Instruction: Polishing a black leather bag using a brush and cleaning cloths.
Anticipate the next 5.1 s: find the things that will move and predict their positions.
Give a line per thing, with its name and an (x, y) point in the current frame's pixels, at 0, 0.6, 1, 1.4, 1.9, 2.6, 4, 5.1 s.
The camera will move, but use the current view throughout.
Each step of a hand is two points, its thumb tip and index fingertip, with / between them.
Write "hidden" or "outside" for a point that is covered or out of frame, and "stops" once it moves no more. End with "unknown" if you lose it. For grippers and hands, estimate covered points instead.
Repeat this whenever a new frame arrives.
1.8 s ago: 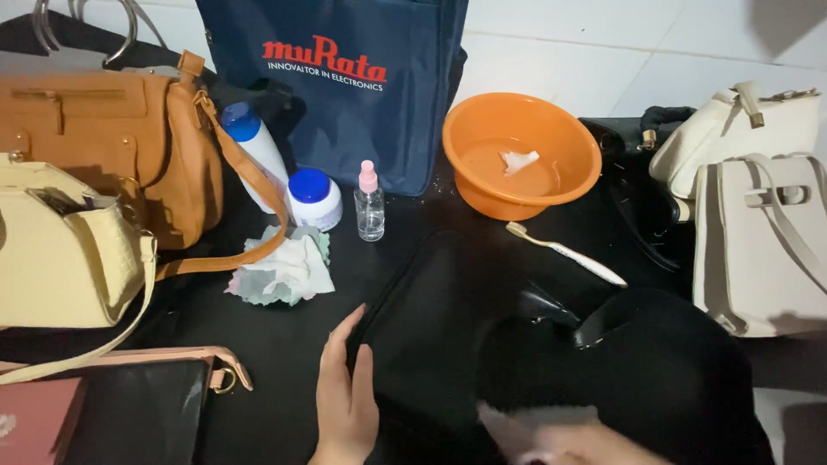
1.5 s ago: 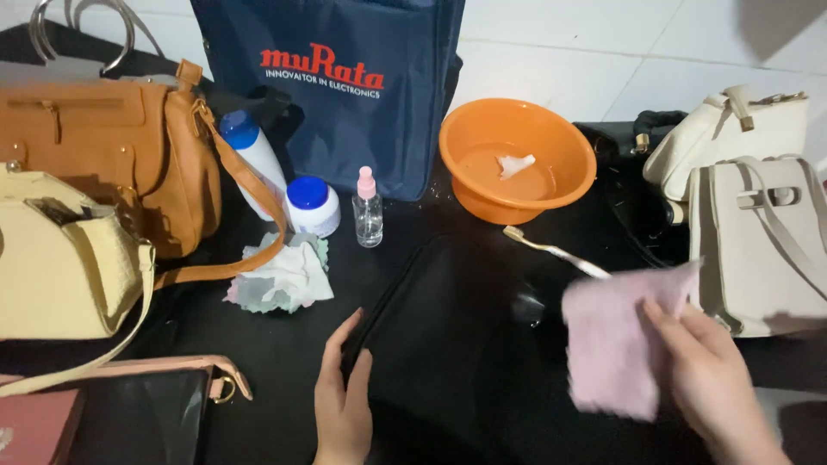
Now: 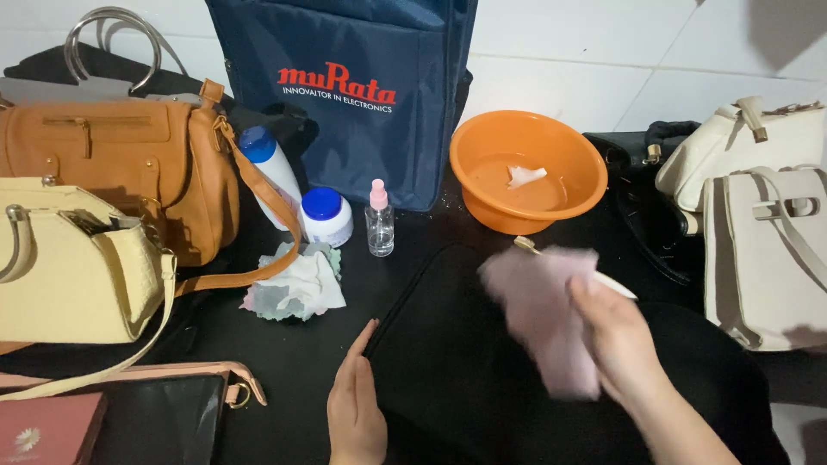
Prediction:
grey and pink cleaning cloth: (545, 314) (394, 330) (403, 366) (461, 423) (596, 401) (553, 314) (565, 316) (460, 387)
left hand: (358, 350)/(369, 321) (347, 362)/(365, 345) (342, 364)/(368, 325) (361, 347)/(372, 320) (359, 349)/(375, 323) (377, 350)/(388, 321) (371, 350)/(387, 323) (370, 350)/(388, 323)
right hand: (571, 289)/(549, 292) (388, 369)/(361, 337) (392, 421)/(363, 413) outside/(434, 453) (638, 375)/(612, 390) (485, 370)/(507, 301) (485, 363)/(556, 311) (448, 452)/(419, 392)

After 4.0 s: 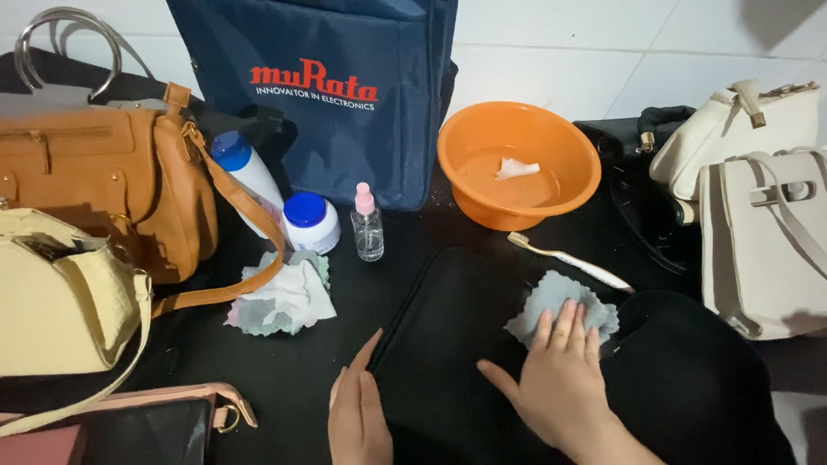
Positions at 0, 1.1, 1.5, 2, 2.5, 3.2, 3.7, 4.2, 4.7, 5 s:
grey and pink cleaning cloth: (561, 314) (456, 397) (539, 308) (475, 294) (449, 324) (451, 343) (446, 379) (501, 403) (468, 368) (481, 291)
right hand: (481, 365)/(552, 308) outside/(414, 403) (500, 375)/(526, 306) (430, 344)/(430, 278) (417, 396)/(407, 320) (383, 425)/(396, 338) outside/(395, 425) outside outside/(417, 399) (436, 358)/(434, 292)

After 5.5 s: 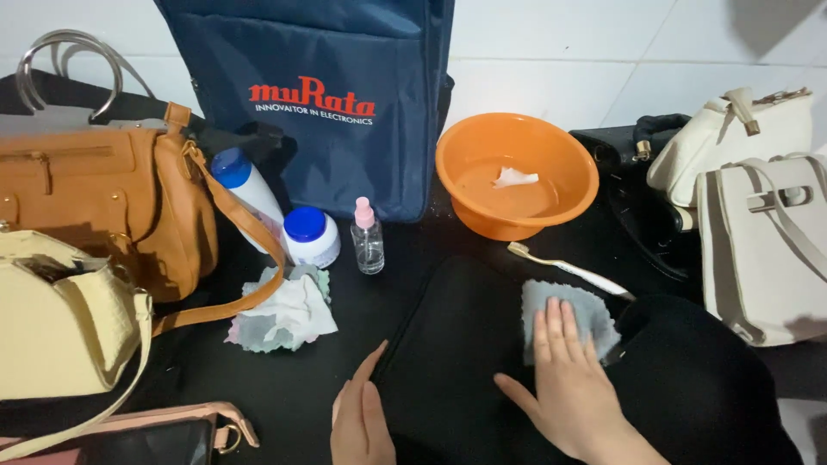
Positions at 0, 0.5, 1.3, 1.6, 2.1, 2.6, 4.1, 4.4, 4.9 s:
grey and pink cleaning cloth: (567, 323) (439, 376) (478, 360) (478, 299) (478, 288) (486, 295) (494, 316) (447, 375) (472, 346)
right hand: (494, 376)/(538, 308) outside/(392, 379) (434, 437)/(428, 360) (418, 344)/(432, 283) (423, 334)/(433, 271) (434, 342)/(439, 280) (441, 375)/(440, 308) (407, 458)/(391, 366) (420, 411)/(414, 334)

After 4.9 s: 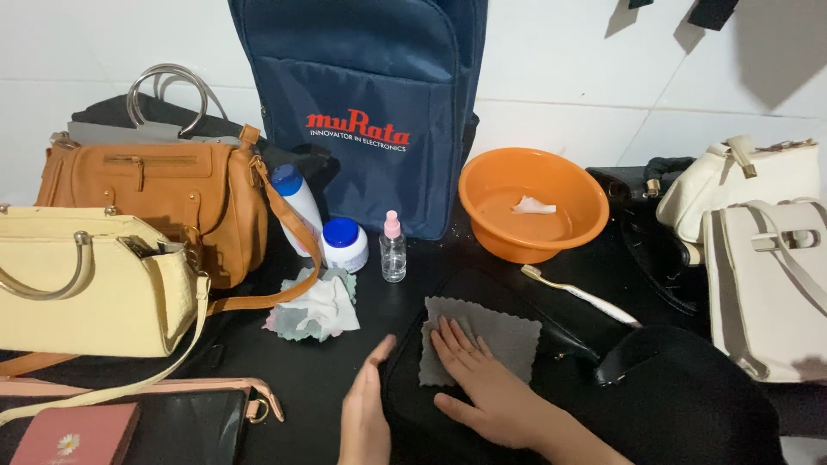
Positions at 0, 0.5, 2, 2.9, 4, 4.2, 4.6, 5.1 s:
grey and pink cleaning cloth: (479, 345) (481, 347) (480, 344) (487, 350) (497, 309) (475, 334) (479, 306) (461, 334)
left hand: (372, 360)/(391, 335) (402, 345)/(408, 314) (399, 348)/(407, 320) (373, 351)/(380, 325) (394, 360)/(400, 334) (393, 362)/(401, 333) stops
right hand: (429, 395)/(429, 331) (429, 397)/(431, 332) (430, 396)/(431, 331) (437, 393)/(436, 330) (445, 342)/(455, 290) (424, 379)/(429, 313) (430, 349)/(440, 290) (421, 392)/(421, 325)

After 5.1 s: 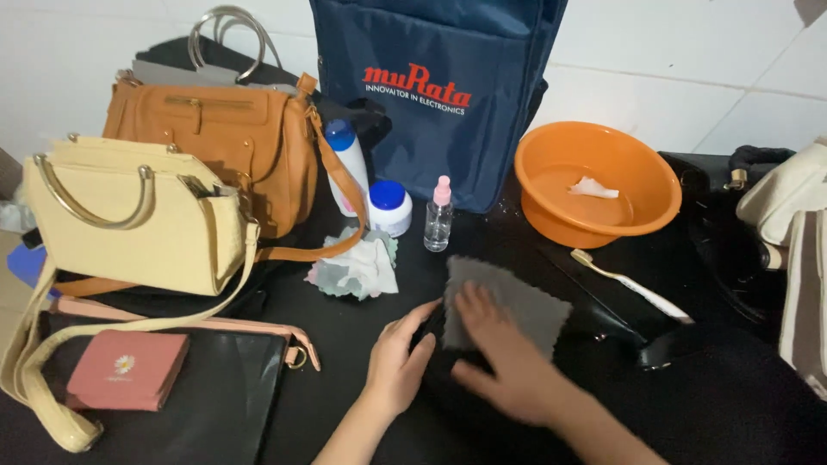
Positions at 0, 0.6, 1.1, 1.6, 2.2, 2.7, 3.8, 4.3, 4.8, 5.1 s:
grey and pink cleaning cloth: (504, 310) (494, 298) (514, 277) (504, 281) (522, 398) (492, 339) (528, 281) (510, 329) (550, 414) (530, 402)
left hand: (430, 334)/(439, 300) (432, 328)/(445, 303) (427, 328)/(440, 294) (426, 330)/(439, 298) (430, 326)/(443, 295) (435, 341)/(446, 312) (424, 329)/(441, 299) (426, 330)/(442, 298) (427, 332)/(444, 298) (415, 343)/(429, 313)
right hand: (457, 362)/(462, 295) (456, 334)/(452, 282) (466, 304)/(476, 256) (466, 317)/(474, 264) outside/(462, 403) (439, 401)/(438, 326) (476, 327)/(493, 265) (475, 399)/(475, 327) outside/(513, 412) outside/(476, 397)

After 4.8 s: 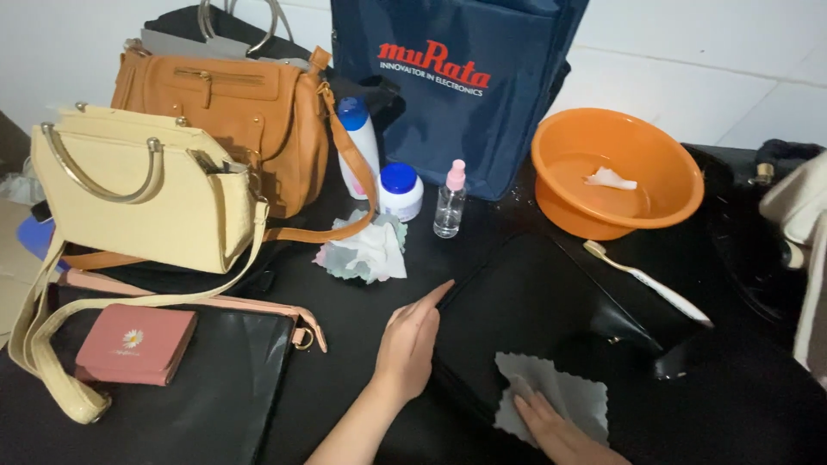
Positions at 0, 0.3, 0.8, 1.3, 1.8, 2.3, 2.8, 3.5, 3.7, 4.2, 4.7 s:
grey and pink cleaning cloth: (552, 402) (533, 389) (535, 346) (529, 349) (552, 252) (508, 262) (501, 303) (633, 423) (601, 385) (542, 413) (602, 312)
black leather bag: (618, 391) (618, 391) (601, 394) (601, 389) (596, 379) (588, 376) (592, 380) (609, 384) stops
left hand: (432, 316)/(450, 283) (419, 326)/(434, 297) (412, 342)/(412, 315) (441, 306)/(439, 254) (436, 303)/(438, 255) (436, 302)/(437, 255) (437, 297)/(438, 254) (450, 306)/(440, 253) (577, 384)/(539, 317) (524, 369)/(540, 371) (593, 285)/(604, 286)
right hand: outside/(514, 398) outside/(479, 382) (490, 376)/(485, 324) (510, 373)/(475, 341) (564, 289)/(544, 257) (503, 296)/(474, 265) (484, 335)/(461, 299) (686, 418)/(646, 387) (684, 401)/(665, 376) (611, 446)/(594, 411) (627, 335)/(628, 308)

